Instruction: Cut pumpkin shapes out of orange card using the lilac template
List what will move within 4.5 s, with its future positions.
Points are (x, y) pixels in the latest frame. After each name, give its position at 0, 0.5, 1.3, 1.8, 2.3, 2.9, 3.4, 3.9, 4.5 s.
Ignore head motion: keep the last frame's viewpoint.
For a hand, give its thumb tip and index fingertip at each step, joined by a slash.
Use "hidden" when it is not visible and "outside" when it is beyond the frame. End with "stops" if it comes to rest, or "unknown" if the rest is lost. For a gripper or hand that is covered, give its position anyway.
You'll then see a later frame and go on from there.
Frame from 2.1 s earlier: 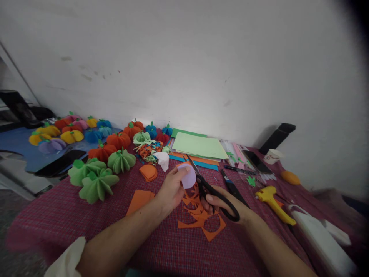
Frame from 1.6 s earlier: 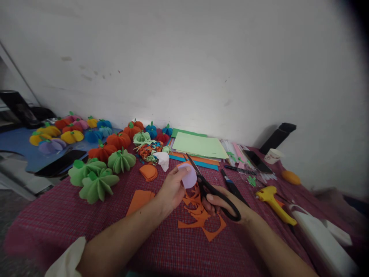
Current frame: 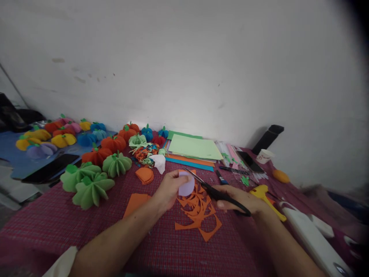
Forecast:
black scissors: (212, 191) (209, 190) (208, 190) (208, 190) (208, 189) (214, 191) (217, 188) (220, 185) (224, 186)
lilac paper template: (186, 183) (188, 186) (188, 187) (188, 187) (188, 186) (190, 189) (191, 192) (191, 193) (188, 184)
orange card pumpkin cutout: (188, 175) (188, 178) (190, 179) (190, 179) (190, 179) (191, 182) hidden hidden hidden
left hand: (192, 177)/(191, 178) (194, 182)/(193, 181) (195, 183)/(194, 182) (195, 183)/(195, 181) (194, 182)/(194, 180) (196, 187)/(196, 185) (198, 189)/(197, 187) (198, 190)/(198, 188) (193, 179)/(192, 179)
right hand: (218, 205)/(211, 203) (213, 203)/(207, 202) (213, 204)/(200, 193) (213, 202)/(209, 203) stops

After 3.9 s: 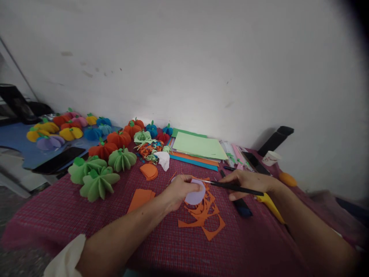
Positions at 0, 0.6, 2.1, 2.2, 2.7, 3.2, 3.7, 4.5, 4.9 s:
black scissors: (226, 185) (229, 186) (212, 192) stops
lilac paper template: (196, 192) (193, 182) (156, 170) (154, 170) (148, 171) stops
left hand: (203, 189)/(203, 187) (199, 178)/(196, 178) (132, 160)/(133, 149) (118, 175)/(121, 165) (133, 212)/(131, 199) (134, 212)/(133, 205) (132, 211)/(136, 206) (128, 203)/(132, 203) (128, 203)/(132, 206)
right hand: (234, 202)/(216, 193) (220, 191)/(216, 182) (160, 169)/(163, 174) unknown

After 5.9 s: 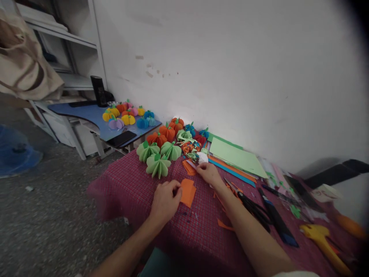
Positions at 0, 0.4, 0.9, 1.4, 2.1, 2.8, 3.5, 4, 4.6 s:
lilac paper template: (191, 164) (201, 157) (230, 181) (251, 184) (260, 193) (260, 197) (259, 198) (260, 199) (266, 204)
orange card rectangle: (186, 191) (187, 186) (260, 197) (293, 197) (284, 190) (287, 195) (286, 196) (287, 198) (300, 204)
left hand: (180, 188)/(181, 191) (177, 186)/(179, 178) (231, 190)/(228, 186) (254, 189)/(249, 189) (260, 195)/(255, 203) (264, 199)/(261, 213) (263, 199)/(260, 212) (261, 198)/(258, 212) (268, 207)/(259, 210)
right hand: (197, 168)/(196, 171) (212, 161)/(210, 162) (238, 199)/(235, 199) (265, 199)/(259, 197) (271, 193)/(265, 192) (270, 194)/(263, 194) (267, 194)/(262, 196) (263, 194)/(266, 190) (273, 199)/(273, 194)

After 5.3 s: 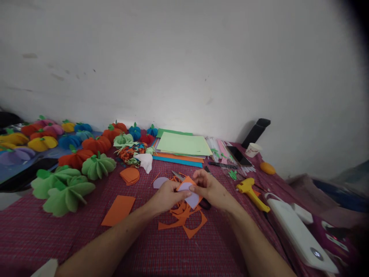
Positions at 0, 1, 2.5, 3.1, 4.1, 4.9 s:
lilac paper template: (190, 194) (183, 186) (179, 187) (177, 184) (178, 184) (172, 176)
orange card rectangle: (190, 189) (186, 182) (179, 183) (176, 181) (177, 181) (169, 173)
left hand: (190, 193)/(184, 200) (183, 179)/(187, 185) (186, 184)/(185, 186) (183, 180)/(183, 182) (184, 182)/(184, 183) (175, 172)/(175, 171)
right hand: (190, 187)/(194, 179) (186, 191)/(190, 179) (184, 191)/(186, 200) (185, 195)/(183, 198) (185, 191)/(187, 196) (193, 181)/(191, 181)

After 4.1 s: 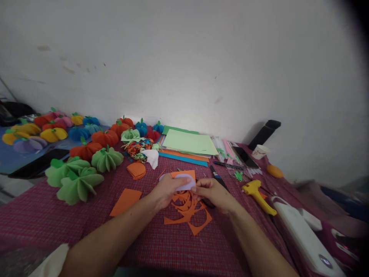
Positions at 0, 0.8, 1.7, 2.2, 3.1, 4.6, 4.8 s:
lilac paper template: (186, 182) (180, 173) (184, 178) (184, 178) (183, 178) (185, 181) (185, 181)
orange card rectangle: (184, 178) (177, 169) (181, 173) (181, 174) (181, 173) (183, 177) (183, 177)
left hand: (192, 180)/(192, 181) (183, 169)/(182, 168) (189, 174)/(191, 177) (190, 175)/(190, 177) (190, 175)/(191, 176) (192, 178)/(193, 180) (192, 179)/(193, 181)
right hand: (192, 188)/(193, 193) (200, 180)/(198, 180) (194, 179)/(194, 186) (192, 182)/(192, 186) (194, 181)/(193, 184) (194, 181)/(194, 189) (194, 181)/(194, 190)

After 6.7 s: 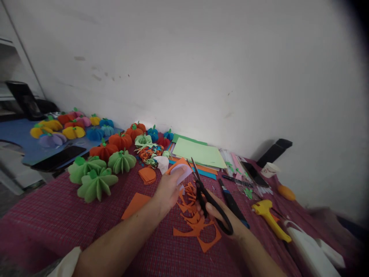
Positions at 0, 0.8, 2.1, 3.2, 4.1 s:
black scissors: (203, 190) (203, 192) (207, 193) (211, 195) (215, 196)
lilac paper template: (182, 172) (183, 174) (184, 175) (188, 178) (189, 180)
orange card rectangle: (179, 168) (181, 169) (181, 171) (185, 174) (186, 176)
left hand: (186, 168)/(184, 166) (188, 170)/(187, 169) (190, 171)/(188, 170) (194, 176)/(193, 176) (195, 179)/(194, 177)
right hand: (205, 205)/(195, 194) (202, 204)/(195, 191) (207, 207)/(198, 195) (212, 207)/(199, 195) (215, 209)/(207, 204)

